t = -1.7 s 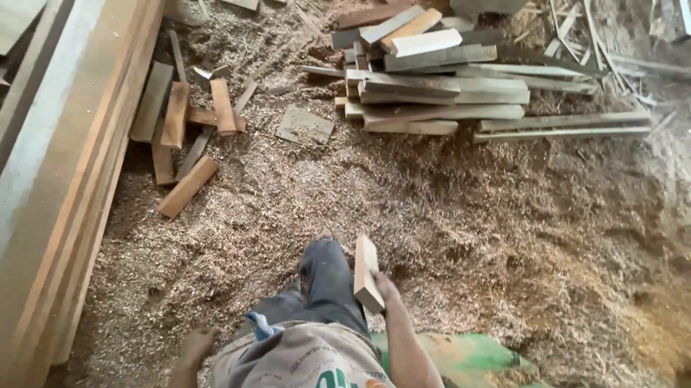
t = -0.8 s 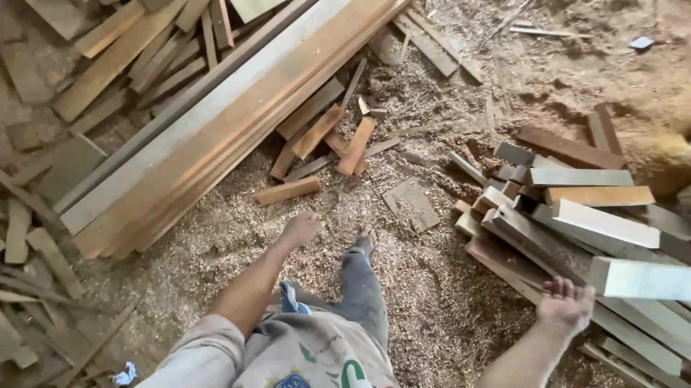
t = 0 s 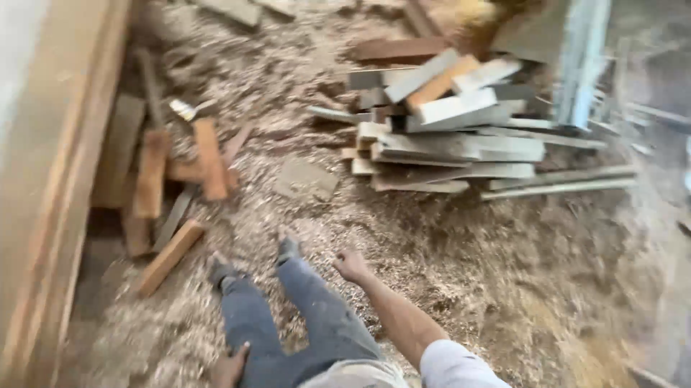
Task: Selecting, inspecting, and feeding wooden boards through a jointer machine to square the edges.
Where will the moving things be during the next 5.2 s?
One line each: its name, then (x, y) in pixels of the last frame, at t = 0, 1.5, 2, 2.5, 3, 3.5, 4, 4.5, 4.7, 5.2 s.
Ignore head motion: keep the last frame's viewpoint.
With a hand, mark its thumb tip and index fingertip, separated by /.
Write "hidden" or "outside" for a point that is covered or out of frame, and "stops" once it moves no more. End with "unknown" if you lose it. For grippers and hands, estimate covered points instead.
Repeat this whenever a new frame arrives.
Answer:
yellowish-brown wooden board: (119, 151) (119, 151) (111, 168) (110, 172) (137, 253) (173, 296) outside outside outside outside
left hand: (249, 338)/(232, 349) (216, 322)/(188, 333) unknown
right hand: (337, 262)/(339, 267) (155, 197)/(169, 194) (100, 162)/(122, 159) (104, 178)/(110, 176) (116, 257)/(135, 249) (204, 322)/(216, 316) outside outside outside outside

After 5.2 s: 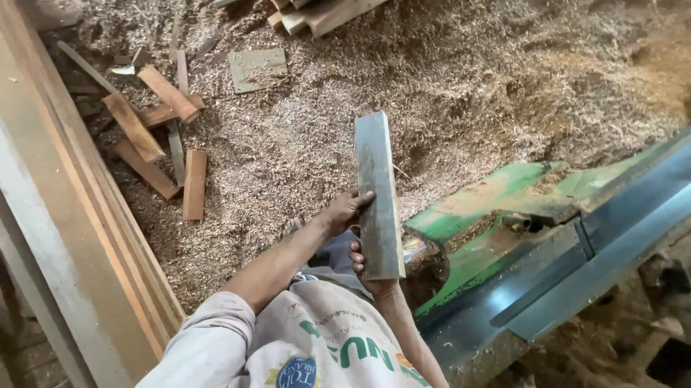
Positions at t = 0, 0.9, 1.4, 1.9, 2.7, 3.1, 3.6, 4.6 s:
yellowish-brown wooden board: (379, 196) (531, 303) (542, 302) (537, 294) (574, 264) (592, 247) (611, 229) (660, 187)
left hand: (373, 192)/(373, 195) (443, 237)/(438, 244) (429, 235)/(413, 232) (377, 224)/(364, 218) (423, 211)/(407, 205) (458, 195)/(442, 194) (461, 191)/(443, 188) (496, 167)/(484, 168)
right hand: (385, 235)/(355, 232) (506, 323)/(524, 333) (517, 315)/(536, 331) (536, 293)/(548, 291) (569, 258)/(582, 259) (589, 241)/(601, 242) (607, 224)/(619, 224) (667, 180)/(675, 181)

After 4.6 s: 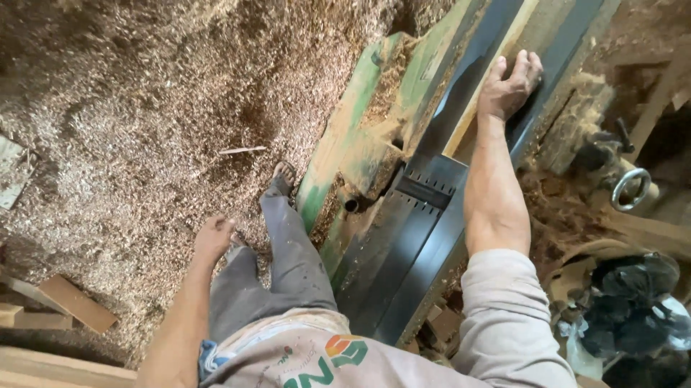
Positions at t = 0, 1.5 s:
yellowish-brown wooden board: (505, 67) (203, 297)
left hand: (237, 221)/(232, 222) (194, 290)/(196, 280)
right hand: (507, 58)/(522, 51) (277, 373)/(278, 346)

